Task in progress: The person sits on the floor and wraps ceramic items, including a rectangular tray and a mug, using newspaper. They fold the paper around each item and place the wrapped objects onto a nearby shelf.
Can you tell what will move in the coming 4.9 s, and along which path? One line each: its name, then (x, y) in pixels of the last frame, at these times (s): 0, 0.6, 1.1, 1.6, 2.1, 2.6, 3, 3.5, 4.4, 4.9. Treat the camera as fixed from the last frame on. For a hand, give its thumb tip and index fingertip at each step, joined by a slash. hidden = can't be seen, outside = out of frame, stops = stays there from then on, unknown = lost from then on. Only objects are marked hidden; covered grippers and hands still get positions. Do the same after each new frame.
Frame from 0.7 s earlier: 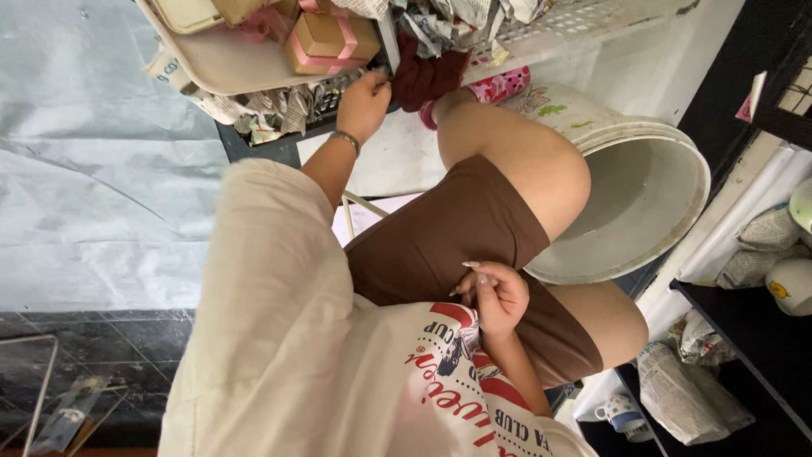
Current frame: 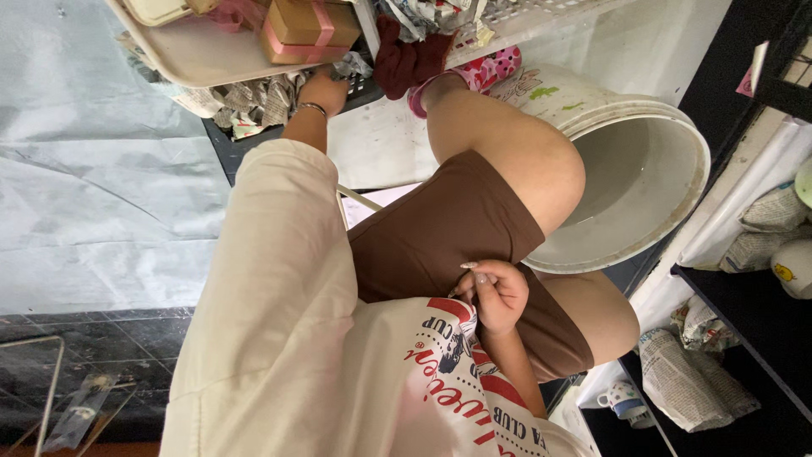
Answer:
crumpled newspaper bundle: (247, 102) (247, 102) (247, 102) (247, 102) (277, 95) (268, 88) (265, 113) (251, 103) (243, 109) (246, 117)
left hand: (343, 76)/(339, 76) (326, 81)/(320, 83) (327, 75)/(316, 78) (367, 90)/(353, 95) (214, 72)/(171, 70) (334, 85)/(309, 83) (336, 79)/(308, 74) (322, 95)/(294, 97) (334, 87)/(337, 72) (334, 86)/(327, 82)
right hand: (483, 271)/(480, 266) (491, 274)/(486, 269) (496, 277)/(492, 272) (508, 273)/(504, 268) (512, 257)/(508, 249) (509, 254)/(503, 247) (518, 268)/(511, 261) (506, 268)/(498, 261) (492, 272)/(485, 265) (494, 275)/(488, 269)

